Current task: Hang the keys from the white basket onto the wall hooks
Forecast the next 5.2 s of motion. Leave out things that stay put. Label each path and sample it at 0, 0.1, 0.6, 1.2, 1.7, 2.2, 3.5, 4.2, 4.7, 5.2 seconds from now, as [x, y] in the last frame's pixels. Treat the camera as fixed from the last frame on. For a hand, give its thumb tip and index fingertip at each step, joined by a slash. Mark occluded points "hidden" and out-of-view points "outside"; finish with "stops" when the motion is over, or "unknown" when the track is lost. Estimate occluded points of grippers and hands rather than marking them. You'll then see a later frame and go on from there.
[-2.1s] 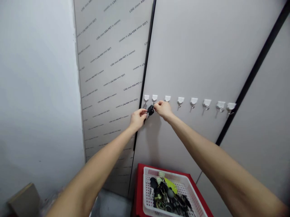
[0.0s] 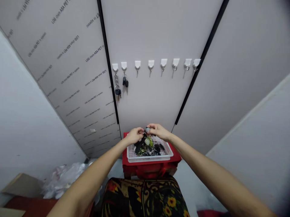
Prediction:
key bunch with neon green tag and strap: [145, 140] [145, 138] [147, 127] [141, 121] [135, 116] [139, 109] [138, 90] stops
bunch of black-headed keys: hidden hidden [136, 143] [136, 143] [136, 143] [136, 143] [136, 143] hidden hidden [140, 132]
left hand: [142, 136]/[145, 134] [141, 132]/[144, 133] [146, 131]/[145, 128] [141, 117]/[143, 116] [138, 116]/[137, 110] [129, 103]/[128, 99] [129, 89]/[133, 81] [139, 145]/[141, 141] [138, 143]/[140, 138] [139, 135]/[141, 130]
right hand: [148, 133]/[146, 132] [150, 129]/[148, 127] [153, 114]/[151, 112] [159, 108]/[155, 105] [146, 116]/[145, 118] [137, 94]/[138, 98] [143, 78]/[140, 78] [153, 148]/[151, 146] [147, 145]/[145, 146] [144, 131]/[141, 127]

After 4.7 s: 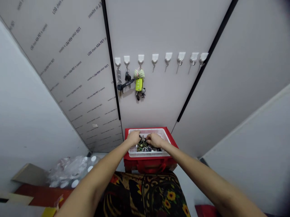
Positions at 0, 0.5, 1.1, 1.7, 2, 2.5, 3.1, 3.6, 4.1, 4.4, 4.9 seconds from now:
bunch of black-headed keys: hidden [141, 128] [153, 81] [152, 76] stops
bunch of black-headed keys: hidden hidden hidden hidden hidden hidden hidden [144, 132] [144, 132] [144, 127] [153, 115]
brass-colored keys with large rings: [141, 147] [141, 147] [141, 147] [141, 147] [141, 147] hidden hidden [150, 134] [157, 132] [156, 139] [154, 139]
left hand: [139, 139]/[141, 134] [141, 131]/[143, 126] [155, 89]/[153, 79] [152, 87]/[149, 79] [149, 123]/[150, 118] [140, 145]/[143, 142] [140, 144]/[143, 140] [146, 134]/[145, 129] [143, 128]/[144, 130] [144, 123]/[145, 126] [156, 108]/[156, 110]
right hand: [148, 141]/[146, 142] [146, 127]/[143, 123] [156, 72]/[156, 74] [158, 70]/[155, 69] [157, 109]/[155, 107] [151, 146]/[149, 144] [147, 143]/[147, 145] [150, 131]/[151, 133] [156, 129]/[157, 132] [157, 136]/[158, 138] [158, 109]/[157, 112]

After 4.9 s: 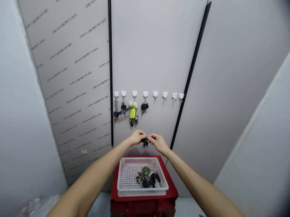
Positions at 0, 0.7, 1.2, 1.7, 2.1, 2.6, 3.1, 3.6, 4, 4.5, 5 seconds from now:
bunch of black-headed keys: [145, 142] [154, 104] stops
silver and black keys with metal clip: hidden hidden hidden hidden hidden [147, 178] [151, 162] [157, 136] [150, 135] [148, 137] [145, 136]
left hand: [146, 136]/[147, 138] [152, 109]/[153, 104] [138, 166]/[140, 161] [138, 178]/[140, 174] [141, 179]/[145, 176] [142, 183]/[146, 183] [148, 167]/[153, 161] [162, 141]/[162, 136] [152, 135]/[153, 132] [148, 130]/[151, 133] [141, 130]/[148, 132]
right hand: [148, 137]/[147, 140] [157, 101]/[156, 103] [150, 154]/[147, 153] [148, 175]/[144, 172] [150, 186]/[148, 184] [152, 182]/[150, 183] [152, 157]/[154, 157] [159, 129]/[161, 131] [157, 138]/[155, 134] [157, 131]/[156, 130] [149, 145]/[147, 138]

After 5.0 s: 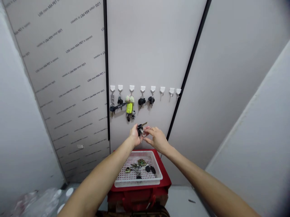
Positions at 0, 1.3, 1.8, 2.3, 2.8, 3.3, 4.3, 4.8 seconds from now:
silver and black keys with metal clip: [141, 130] [164, 109] [161, 106] stops
brass-colored keys with large rings: [141, 163] [141, 163] [141, 163] [141, 163] [139, 166] [138, 164] [169, 105] [170, 104]
left hand: [138, 125]/[144, 126] [164, 106]/[165, 104] [162, 107]/[162, 101] [149, 130]/[151, 126] [132, 171]/[136, 169] [136, 167]/[139, 164] [168, 111]/[168, 104] [169, 112]/[168, 105]
right hand: [145, 139]/[143, 132] [167, 97]/[166, 98] [164, 95]/[161, 96] [161, 111]/[159, 108] [138, 175]/[140, 175] [141, 162]/[141, 165] [174, 95]/[174, 96] [173, 96]/[174, 97]

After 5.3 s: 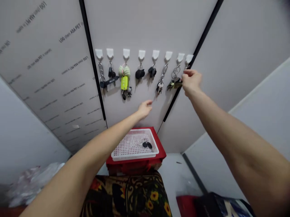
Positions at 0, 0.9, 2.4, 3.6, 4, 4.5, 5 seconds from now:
black key bunch with metal clasp: [103, 81] [103, 81] [103, 81] [103, 81] [101, 71] [95, 46] [102, 52]
small bunch of black keys: [111, 74] [111, 74] [111, 74] [111, 74] [112, 73] [104, 50] [111, 52]
key bunch with neon green tag and strap: [125, 83] [125, 83] [125, 83] [123, 82] [124, 81] [127, 66] [135, 79]
keys with black oval fobs: [147, 145] [150, 129] [183, 75] stops
left hand: [152, 107]/[152, 101] [150, 133]/[154, 127] [140, 116]/[139, 108] [109, 78]/[103, 70] [109, 71]/[108, 72] [101, 44]/[103, 51] [108, 41]/[107, 48]
right hand: [183, 79]/[181, 75] [151, 126]/[150, 129] [163, 110]/[159, 101] [117, 72]/[128, 62] [122, 75]/[123, 70] [125, 56]/[127, 49] [134, 72]/[133, 65]

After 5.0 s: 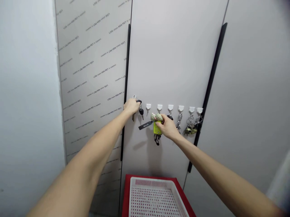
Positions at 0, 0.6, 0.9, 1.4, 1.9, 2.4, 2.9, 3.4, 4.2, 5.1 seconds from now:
black key bunch with metal clasp: [134, 107] [147, 166] [151, 185] [146, 187] [141, 190] stops
small bunch of black keys: [140, 107] [152, 170] [155, 191] [152, 192] [150, 191] [150, 191] [150, 191] hidden hidden hidden
key bunch with neon green tag and strap: [157, 127] [165, 183] [160, 196] [160, 206] stops
bunch of black-headed keys: [159, 121] [159, 121] [159, 121] [159, 121] [159, 120] [160, 109] [158, 163] [161, 192] hidden hidden
bunch of black-headed keys: [170, 118] [170, 118] [170, 118] [170, 118] [169, 119] [173, 111] [165, 168] [169, 196] hidden hidden
silver and black keys with metal clip: [179, 124] [179, 124] [179, 124] [179, 124] [179, 124] [179, 124] [179, 124] [179, 124] [186, 127] [189, 135]
brass-colored keys with large rings: [189, 128] [189, 128] [189, 128] [189, 128] [189, 128] [189, 128] [189, 128] [189, 128] [191, 129] [190, 142]
left hand: [140, 103]/[138, 105] [152, 169]/[152, 172] [154, 193]/[155, 192] [149, 194]/[151, 192] [162, 126]/[156, 120] [161, 112]/[158, 110] [157, 165]/[157, 163] [158, 192]/[160, 188] [187, 130]/[185, 130] [187, 128]/[186, 129]
right hand: [158, 123]/[156, 117] [166, 179]/[161, 174] [164, 195]/[157, 188] [164, 154]/[162, 147] [171, 120]/[171, 119] [175, 112]/[174, 111] [169, 168]/[166, 168] [175, 187]/[169, 180] [195, 123]/[193, 125] [194, 135]/[192, 138]

